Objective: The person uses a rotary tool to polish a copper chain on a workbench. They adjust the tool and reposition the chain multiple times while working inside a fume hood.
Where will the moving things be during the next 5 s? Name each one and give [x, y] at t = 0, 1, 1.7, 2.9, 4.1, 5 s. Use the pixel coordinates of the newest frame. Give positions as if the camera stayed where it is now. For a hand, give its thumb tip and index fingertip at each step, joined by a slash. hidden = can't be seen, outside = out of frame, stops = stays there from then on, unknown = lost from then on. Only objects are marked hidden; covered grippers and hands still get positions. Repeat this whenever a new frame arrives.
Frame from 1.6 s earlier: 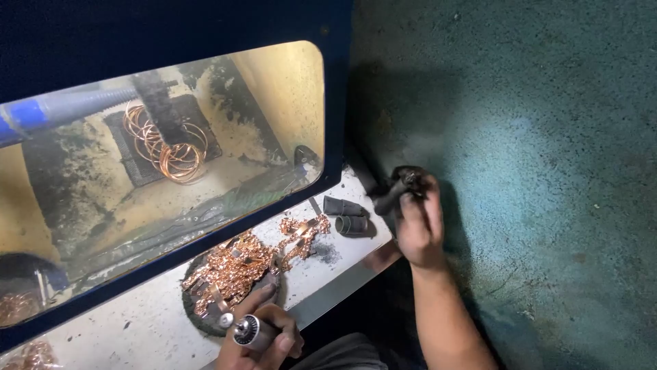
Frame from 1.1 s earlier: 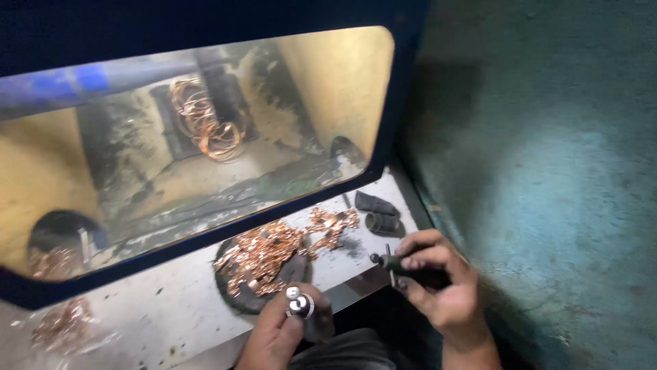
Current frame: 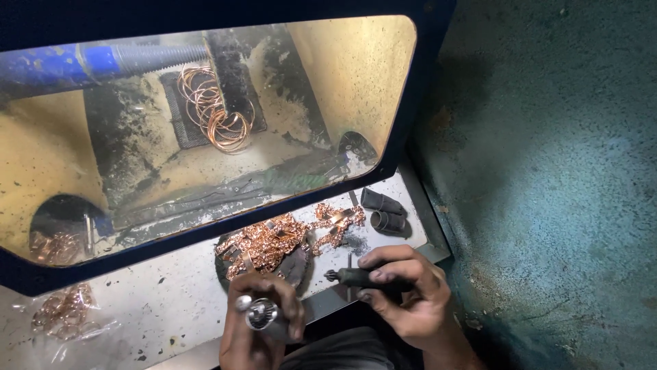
metal rotary tool handpiece: [267, 318] [291, 319] [323, 318] [321, 298] [331, 301] [332, 305]
black-handled chuck key: [368, 279] [331, 313] [364, 306] [390, 260] [392, 225] [392, 225]
small worn polishing wheel bit: [243, 303] [274, 304] [323, 300] [321, 281] hidden hidden
left hand: [247, 303]/[269, 289] [272, 311]/[303, 322] [322, 305]/[330, 297] [313, 290]/[327, 291] [333, 306]/[339, 309] [333, 308]/[339, 312]
right hand: [362, 294]/[378, 278] [329, 329]/[348, 320] [354, 310]/[353, 282] [374, 261]/[390, 253] [386, 154]/[382, 145] [390, 197]/[402, 183]

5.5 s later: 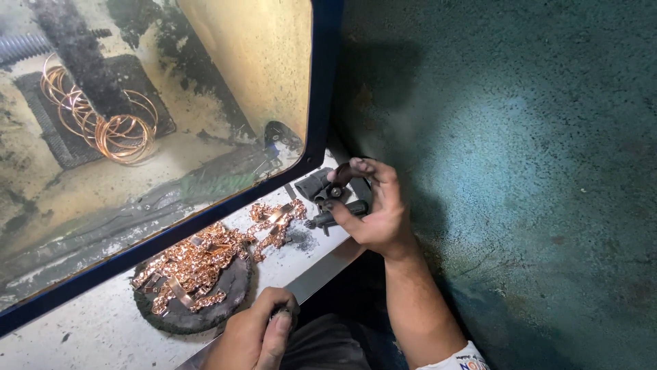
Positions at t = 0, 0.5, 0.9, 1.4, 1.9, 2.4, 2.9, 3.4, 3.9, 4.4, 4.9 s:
small worn polishing wheel bit: [335, 191] hidden hidden hidden hidden [311, 185] [311, 185] [311, 185] hidden hidden hidden
right hand: [334, 206]/[363, 164] [320, 173]/[316, 149] [320, 169]/[302, 144] [310, 157]/[310, 148] [306, 142]/[309, 140] [314, 147]/[314, 139] [327, 192]/[326, 176] [336, 202]/[333, 179] [312, 188]/[325, 182] [317, 146]/[320, 129] [323, 160]/[327, 152]

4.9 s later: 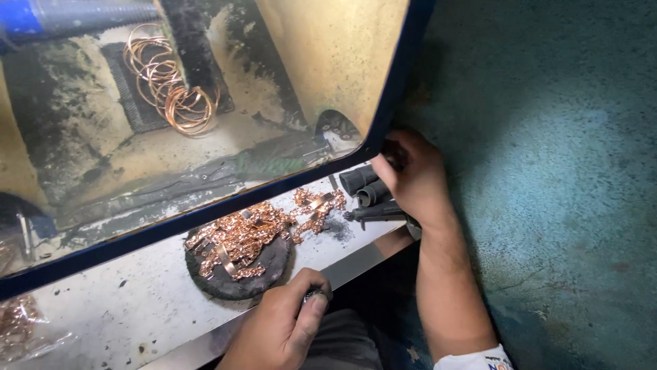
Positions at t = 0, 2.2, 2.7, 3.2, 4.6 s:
metal rotary tool handpiece: [313, 295] [381, 226] [386, 228] [377, 231] [315, 296]
right hand: [371, 151]/[375, 144] [361, 252]/[360, 230] [361, 253]/[363, 231] [357, 257]/[354, 234] [315, 319]/[309, 282]

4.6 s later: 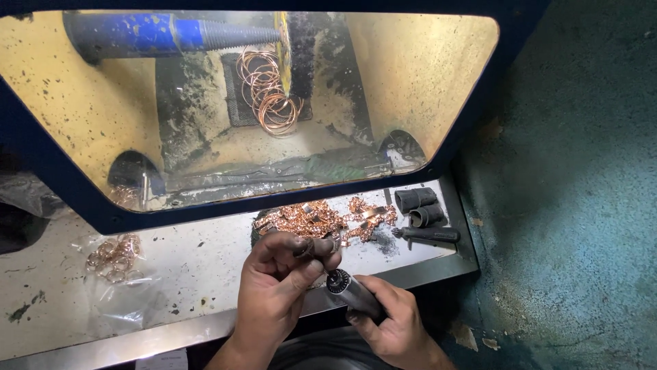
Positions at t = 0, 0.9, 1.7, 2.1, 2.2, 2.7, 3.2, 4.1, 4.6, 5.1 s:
metal rotary tool handpiece: [354, 294] [355, 292] [313, 290] [311, 288] [311, 283] [324, 286] [323, 296] [349, 306] [359, 311] [365, 309]
black-handled chuck key: [428, 234] [428, 234] [424, 238] [399, 277] [369, 278] [366, 282] [367, 290] [383, 292] [391, 310] [400, 316]
brown bristle wheel bit: [304, 248] [312, 262] [290, 256] [295, 255] [296, 254] [312, 259] [317, 268] [352, 287] [364, 291] [366, 288]
left hand: [318, 268]/[300, 248] [325, 279]/[312, 260] [302, 270]/[319, 269] [302, 269]/[328, 247] [305, 268]/[328, 246] [317, 275]/[337, 254] [322, 280]/[337, 269] [353, 298]/[377, 273] [363, 301]/[384, 279] [367, 298]/[379, 289]
right hand: [351, 314]/[351, 280] [348, 313]/[349, 279] [422, 247]/[430, 230] [397, 283]/[403, 266] [377, 293]/[379, 273] [379, 299]/[370, 282] [388, 312]/[376, 293] [389, 311]/[392, 294] [389, 323]/[392, 293] [379, 339]/[392, 291]

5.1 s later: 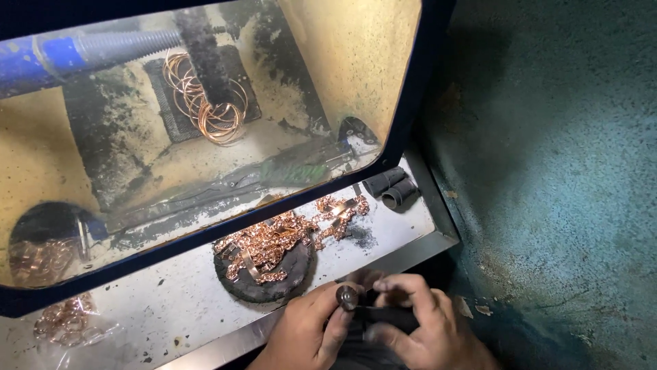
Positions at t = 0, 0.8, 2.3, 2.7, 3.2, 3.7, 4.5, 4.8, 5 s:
metal rotary tool handpiece: [349, 321] [353, 321] [384, 251] [386, 251] [387, 252] [401, 237] [415, 234] stops
black-handled chuck key: [388, 317] [385, 315] [372, 197] stops
brown bristle wheel bit: [347, 297] [352, 298] [363, 221] [366, 220] [368, 222] [395, 195] [422, 191] stops
large bunch of copper chains: [266, 243] [266, 243] [277, 222] [241, 203] [228, 197] stops
copper chain bracelet with plate: hidden hidden hidden hidden hidden [331, 232] [340, 220] [339, 216] [335, 210]
left hand: [347, 311]/[361, 293] [351, 315]/[357, 305] [282, 243]/[277, 207] [250, 213]/[246, 188] [236, 276]/[239, 229] [304, 259]/[294, 249] [303, 229]/[313, 235] [310, 233]/[321, 220] [322, 226]/[314, 233]
right hand: [369, 345]/[377, 289] [366, 331]/[371, 307] [364, 263]/[364, 233] [365, 264]/[364, 238] [366, 264]/[364, 240] [374, 250]/[371, 224] [386, 244]/[385, 226] stops

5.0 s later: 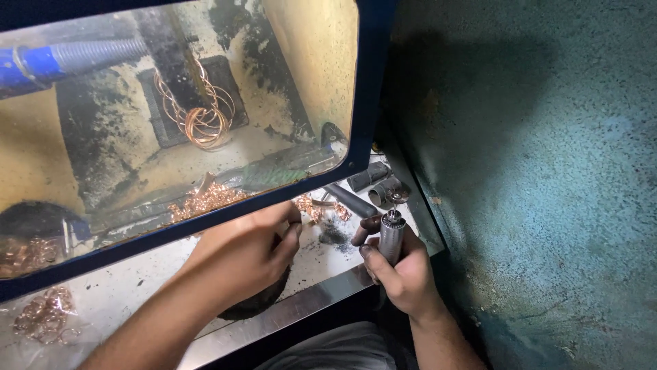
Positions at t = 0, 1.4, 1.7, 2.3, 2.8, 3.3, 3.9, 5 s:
metal rotary tool handpiece: [391, 238] [296, 262] [317, 243] [302, 245] [311, 239] [308, 243] [300, 257] [283, 266]
brown bristle wheel bit: [398, 195] [254, 245] [286, 215] [266, 215] [280, 206] [274, 212] [262, 227] [240, 247]
copper chain bracelet with plate: [305, 214] [226, 286] [216, 284] [233, 284] [235, 284] [229, 287] [217, 302] [233, 289]
left hand: [295, 230]/[288, 237] [183, 318]/[186, 301] [195, 319]/[184, 295] [225, 303]/[219, 281] [203, 318]/[201, 296] [180, 322]/[175, 312] [152, 350]/[126, 336] [241, 303]/[229, 284]
right hand: [363, 249]/[362, 231] [282, 277]/[302, 266] [300, 263]/[303, 228] [290, 266]/[289, 234] [299, 259]/[297, 225] [299, 263]/[296, 227] [289, 277]/[285, 249] [278, 281]/[259, 250]

